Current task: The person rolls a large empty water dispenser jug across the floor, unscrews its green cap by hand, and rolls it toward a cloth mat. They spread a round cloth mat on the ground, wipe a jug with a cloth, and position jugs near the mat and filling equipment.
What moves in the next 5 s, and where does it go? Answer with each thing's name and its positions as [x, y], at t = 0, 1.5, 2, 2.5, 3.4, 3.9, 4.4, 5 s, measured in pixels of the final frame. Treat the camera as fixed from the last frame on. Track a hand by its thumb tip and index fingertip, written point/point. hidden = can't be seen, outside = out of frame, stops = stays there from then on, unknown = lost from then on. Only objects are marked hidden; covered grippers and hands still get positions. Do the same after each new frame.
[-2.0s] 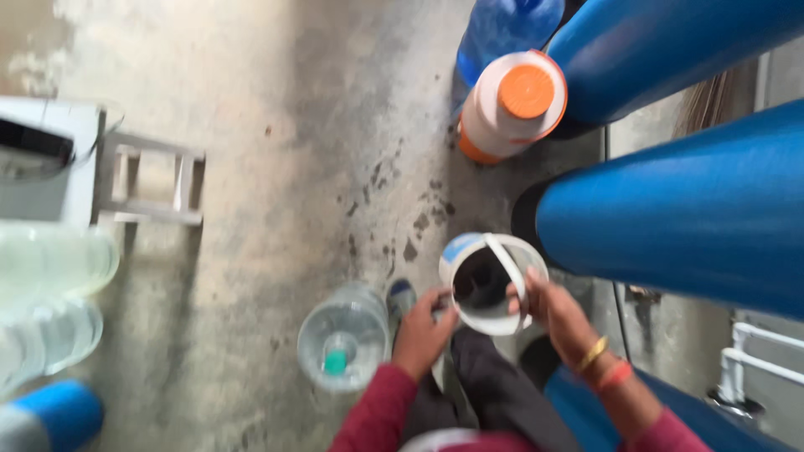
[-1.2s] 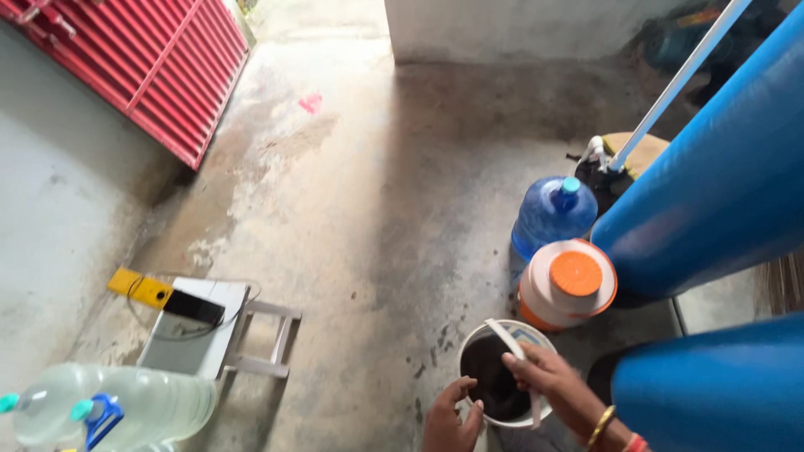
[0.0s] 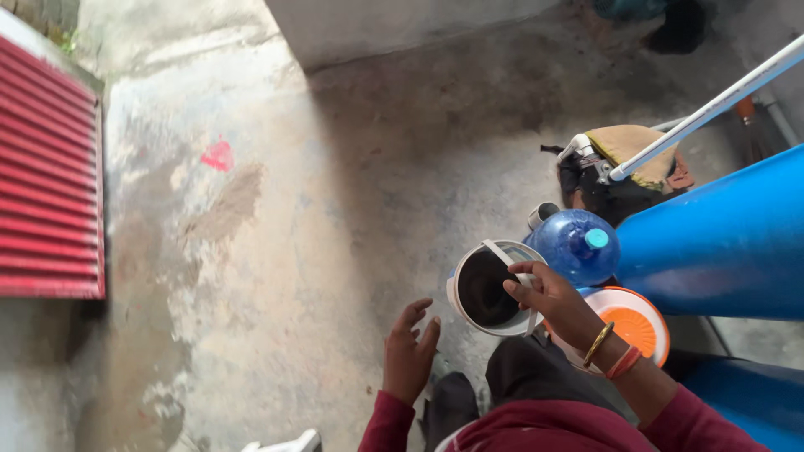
small white bucket with blue label: [496, 288] [512, 125] [528, 152] [535, 169] [539, 179] stops
round tan cloth mat with yellow trim: [632, 153] [632, 153] [632, 153] [632, 153] [632, 153] [648, 108] [633, 76] [609, 170]
left hand: [435, 321]/[428, 303] [492, 102]/[496, 102] [493, 124]/[492, 127] [495, 176]/[491, 179] [475, 184]/[475, 184] [486, 163]/[488, 158] [542, 79]/[553, 58] [457, 148]/[460, 146]
right hand: [512, 284]/[508, 274] [493, 114]/[503, 128] [506, 152]/[518, 155] [521, 167]/[530, 173] [625, 164]/[610, 173] [643, 117]/[646, 121] [623, 87]/[634, 90] [605, 180]/[605, 203]

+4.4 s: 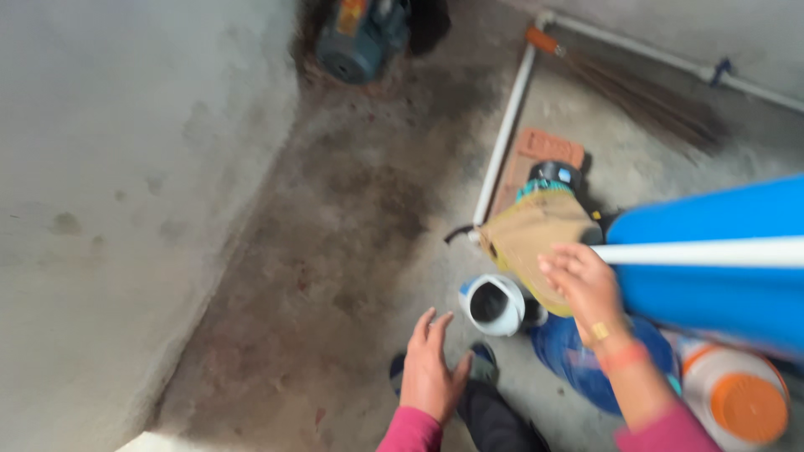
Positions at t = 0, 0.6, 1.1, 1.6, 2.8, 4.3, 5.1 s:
round tan cloth mat with yellow trim: [538, 241] [541, 244] [543, 177] [471, 225] outside outside outside
left hand: [468, 356]/[445, 313] [430, 431]/[422, 410] [464, 422]/[456, 402] [399, 337]/[408, 329] outside outside outside
right hand: [546, 267]/[551, 248] [556, 266]/[570, 274] [628, 148]/[626, 155] [528, 224]/[510, 219] outside outside outside

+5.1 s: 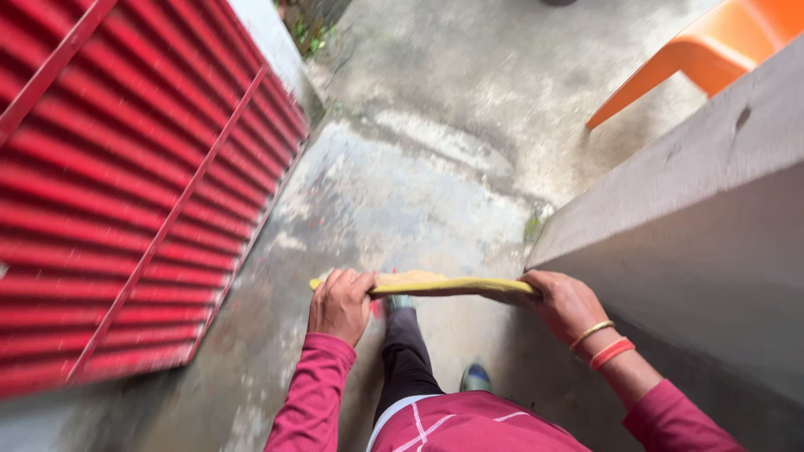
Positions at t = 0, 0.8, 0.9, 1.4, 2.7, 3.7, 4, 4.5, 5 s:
round tan cloth mat with yellow trim: [440, 285] [448, 125] [452, 106] [471, 23] outside outside [443, 2] outside outside
left hand: [366, 290]/[368, 286] [376, 113]/[378, 105] [390, 93]/[392, 87] [413, 18]/[417, 9] outside outside outside outside outside
right hand: [532, 291]/[524, 285] [504, 139]/[510, 135] [509, 119]/[512, 116] [536, 52]/[527, 39] outside/[493, 2] outside outside outside outside

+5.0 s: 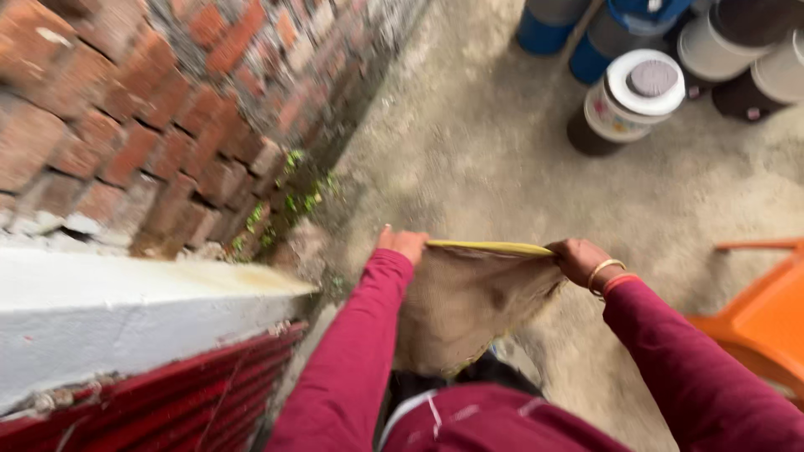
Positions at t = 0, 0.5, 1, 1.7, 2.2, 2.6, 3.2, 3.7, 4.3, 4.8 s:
round tan cloth mat with yellow trim: [471, 301] [483, 258] [472, 261] [525, 159] [474, 328] [479, 299] [487, 278] [462, 297] [471, 303] [499, 194]
left hand: [421, 241]/[429, 243] [407, 220]/[410, 222] [403, 226]/[410, 226] [432, 200]/[435, 193] [400, 282]/[419, 272] [479, 304]/[484, 282] [411, 271]/[423, 254] [426, 298]/[450, 274] [442, 289]/[460, 285] [438, 259]/[443, 252]
right hand: [553, 257]/[541, 252] [562, 208]/[562, 210] [537, 262]/[536, 261] [624, 189]/[612, 161] [521, 278]/[504, 268] [499, 305]/[488, 290] [547, 284]/[535, 273] [485, 307]/[478, 296] [520, 307]/[516, 302] [515, 265]/[511, 260]

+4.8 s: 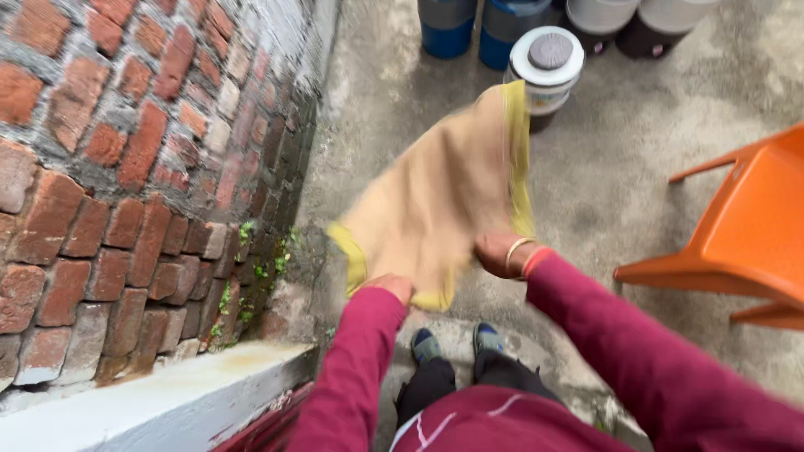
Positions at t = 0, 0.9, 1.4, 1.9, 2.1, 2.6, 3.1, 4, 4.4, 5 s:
round tan cloth mat with yellow trim: [440, 198] [470, 219] [473, 276] [464, 217] [460, 195] [430, 306] [426, 300] [524, 394] outside outside
left hand: [403, 278]/[407, 270] [394, 195]/[406, 177] [419, 245]/[424, 244] [405, 209]/[411, 195] [415, 264]/[417, 246] [367, 278]/[379, 263] [408, 334]/[400, 286] [433, 364]/[439, 355] outside outside
right hand: [477, 260]/[474, 256] [529, 180]/[515, 164] [519, 248]/[512, 246] [533, 193]/[512, 171] [513, 235]/[493, 224] [465, 262]/[451, 254] [471, 295]/[458, 280] [571, 376]/[547, 357] outside/[548, 443] outside

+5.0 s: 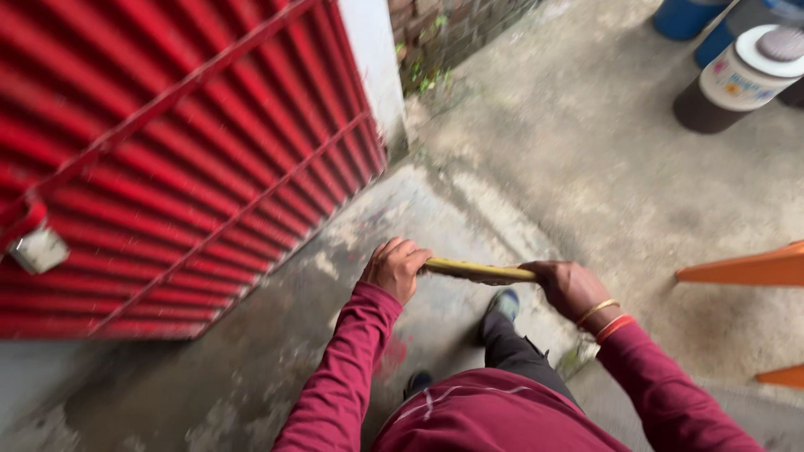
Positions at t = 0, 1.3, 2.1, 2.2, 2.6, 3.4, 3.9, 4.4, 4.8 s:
round tan cloth mat with yellow trim: [477, 271] [414, 436] outside outside outside [347, 332] [352, 346] stops
left hand: [413, 261]/[429, 254] outside outside outside outside [314, 407]/[315, 407] outside outside/[307, 432] outside/[231, 423]
right hand: [540, 274]/[522, 265] [472, 446]/[463, 432] outside outside [392, 435]/[384, 432] [405, 355]/[396, 354] outside outside outside/[312, 434]

